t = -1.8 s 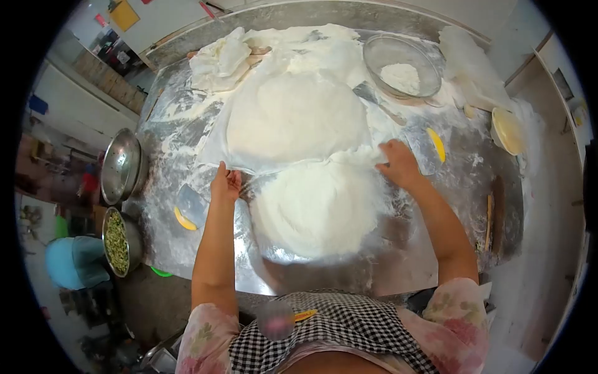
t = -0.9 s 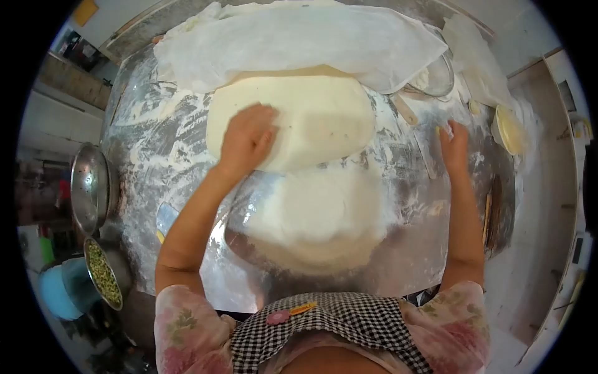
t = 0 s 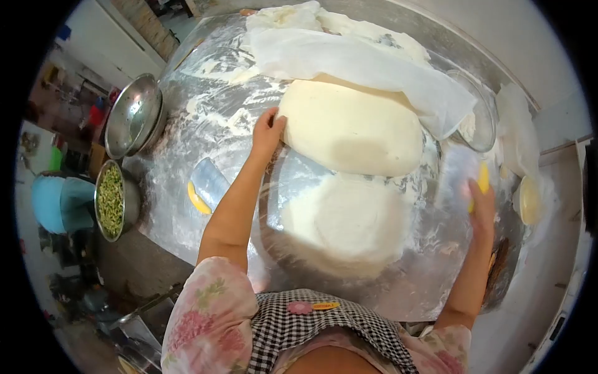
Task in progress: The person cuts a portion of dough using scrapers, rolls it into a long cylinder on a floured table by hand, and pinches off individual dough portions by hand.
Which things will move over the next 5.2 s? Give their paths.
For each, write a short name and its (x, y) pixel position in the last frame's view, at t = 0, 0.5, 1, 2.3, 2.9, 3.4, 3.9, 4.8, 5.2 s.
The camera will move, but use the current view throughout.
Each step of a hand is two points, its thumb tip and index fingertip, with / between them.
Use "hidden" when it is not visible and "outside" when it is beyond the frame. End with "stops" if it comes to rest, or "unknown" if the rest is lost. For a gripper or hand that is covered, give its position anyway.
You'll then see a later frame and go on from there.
white cover cloth: (360, 67) (360, 67) (360, 67) (360, 67) (360, 67) (335, 64) (329, 58) stops
yellow-handled dough scraper: (467, 181) (289, 103) (288, 109) (452, 213) (469, 178) (413, 110) (375, 106) (457, 214) (423, 235)
yellow-handled dough scraper: (207, 187) (207, 187) (207, 187) (209, 187) (207, 183) (225, 144) (242, 131) (409, 206) (424, 205)
long dough strip: hidden (314, 144) (307, 144) (293, 161) stops
left hand: (284, 120)/(280, 111) (284, 126)/(277, 114) (283, 125)/(275, 115) (207, 203)/(192, 188) (199, 194)/(185, 183) (215, 146)/(213, 135) (228, 135)/(223, 122) (410, 214)/(406, 205) (429, 223)/(426, 214)
right hand: (470, 184)/(471, 178) (289, 103)/(290, 95) (286, 109)/(286, 104) (462, 214)/(462, 212) (473, 178)/(476, 178) (428, 117)/(431, 111) (387, 119)/(384, 113) (468, 215)/(470, 215) (438, 242)/(439, 237)

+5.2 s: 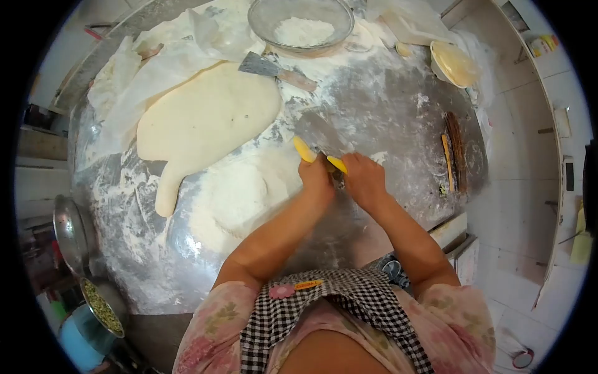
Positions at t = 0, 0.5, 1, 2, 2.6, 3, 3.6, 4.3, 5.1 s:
yellow-handled dough scraper: (334, 169) (372, 104) (366, 108) (348, 58) stops
yellow-handled dough scraper: (313, 140) (297, 164) (293, 166) (178, 156) (153, 162) (166, 158) (191, 151) (209, 143) (245, 121)
long dough strip: (170, 187) (170, 187) (170, 187) (175, 175) (183, 169) (180, 171) (192, 194) (215, 201) (223, 202)
left hand: (327, 155)/(320, 147) (302, 172)/(293, 162) (292, 179)/(286, 168) (177, 202)/(153, 188) (178, 193)/(159, 175) (174, 191)/(161, 175) (200, 226)/(174, 197) (219, 214)/(208, 189) (254, 158)/(241, 135)
right hand: (349, 169)/(346, 162) (375, 101)/(377, 94) (376, 107)/(374, 105) (183, 154)/(179, 138) (153, 157)/(152, 155) (164, 156)/(162, 153) (191, 146)/(190, 144) (205, 143)/(204, 138) (252, 112)/(251, 113)

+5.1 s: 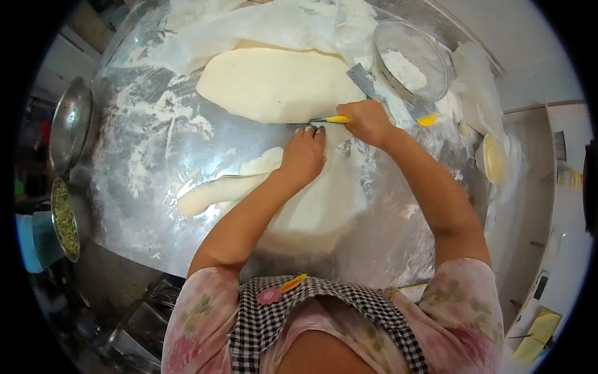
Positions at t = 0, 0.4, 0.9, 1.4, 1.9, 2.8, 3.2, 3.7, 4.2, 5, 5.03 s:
yellow-handled dough scraper: (331, 121) (330, 131) (418, 166) stops
long dough strip: (266, 182) (267, 183) (287, 176) (304, 232) (300, 274) (300, 272) (282, 228) (301, 217) (300, 263) (237, 233) (237, 224)
left hand: (321, 159)/(321, 132) (307, 186)/(314, 156) (231, 209)/(229, 178) (214, 252)/(216, 238) (299, 245)/(301, 220) (266, 280)/(280, 267) (199, 232)/(204, 210) (288, 199)/(278, 169) (265, 268)/(259, 243) (170, 231)/(160, 210) (165, 226)/(154, 205)
right hand: (346, 118)/(344, 119) (341, 131)/(337, 129) (368, 164)/(361, 141) (403, 243)/(398, 224) (306, 234)/(300, 216) (319, 290)/(323, 270) (347, 233)/(363, 213) (374, 191)/(392, 175) (368, 256)/(379, 236) (230, 228)/(230, 198) (229, 222)/(231, 191)

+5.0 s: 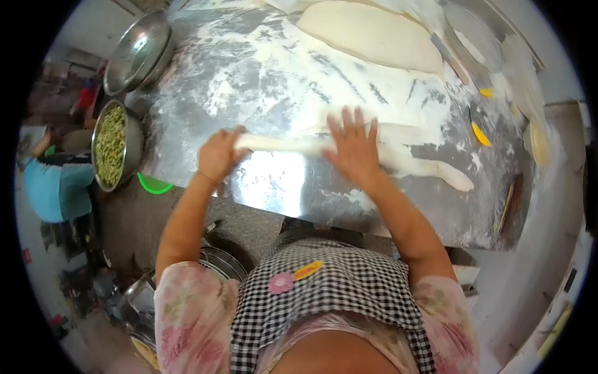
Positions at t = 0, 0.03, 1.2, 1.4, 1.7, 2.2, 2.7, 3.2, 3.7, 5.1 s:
long dough strip: (336, 149) (339, 138) (396, 150) (404, 153) (413, 155) (398, 153) (377, 150) (379, 152) (365, 148) (320, 148)
small dough piece: hidden hidden hidden hidden hidden hidden hidden (441, 131) (458, 144) (458, 144)
left hand: (249, 151)/(241, 129) (243, 146)/(234, 124) (417, 165)/(426, 141) (457, 173)/(470, 159) (459, 180)/(467, 162) (448, 186)/(448, 175) (433, 183)/(445, 159) (437, 202)/(445, 188) (426, 187)/(429, 169) (387, 177)/(405, 158)
right hand: (324, 149)/(331, 116) (326, 140)/(334, 108) (463, 151)/(469, 142) (471, 174)/(474, 166) (476, 165)/(469, 162) (456, 162)/(458, 159) (448, 158)/(442, 160) (446, 145)/(447, 146) (443, 164)/(442, 161) (412, 155)/(407, 153)

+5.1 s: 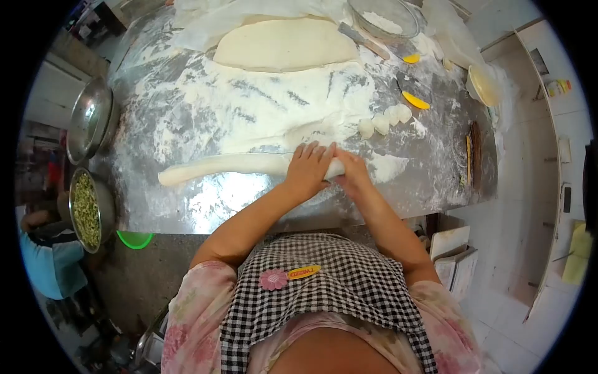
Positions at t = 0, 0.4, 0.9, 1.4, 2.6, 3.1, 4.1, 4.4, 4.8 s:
long dough strip: (252, 164) (236, 171) (234, 168) (228, 175) (230, 189) (266, 185) (250, 189) (273, 197) (282, 185)
small dough piece: hidden hidden hidden hidden hidden hidden hidden (327, 146) (344, 146)
left hand: (325, 171)/(335, 147) (325, 186)/(328, 172) (307, 175)/(308, 153) (316, 189)/(323, 173) (302, 188)/(308, 179) (317, 187)/(326, 163) (311, 191)/(315, 174) (320, 213)/(327, 193) (303, 196)/(307, 167)
right hand: (342, 143)/(338, 143) (309, 155)/(314, 152) (314, 150)/(310, 152) (309, 122)/(311, 122) (288, 172)/(290, 167) (331, 165)/(323, 169) (297, 169)/(302, 162) (324, 151)/(326, 148) (331, 154)/(327, 154)

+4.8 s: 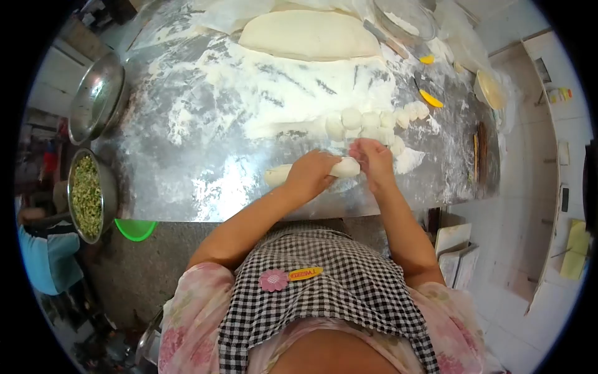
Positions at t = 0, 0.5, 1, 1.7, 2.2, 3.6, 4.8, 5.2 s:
long dough strip: (311, 171) (298, 173) (299, 176) (287, 158) (266, 101) (286, 158) (284, 163) (295, 188)
small dough piece: hidden hidden (301, 130) (322, 90) stops
left hand: (331, 182)/(338, 153) (323, 178)/(324, 160) (312, 194)/(316, 168) (284, 183)/(271, 158) (274, 118)/(256, 93) (284, 159)/(290, 135) (292, 185)/(299, 175) (299, 212)/(311, 201)
right hand: (362, 142)/(356, 142) (303, 154)/(302, 143) (291, 131)/(290, 128) (312, 176)/(302, 150) (272, 112)/(274, 84) (297, 134)/(289, 138) (287, 159)/(288, 158) (293, 181)/(298, 181)

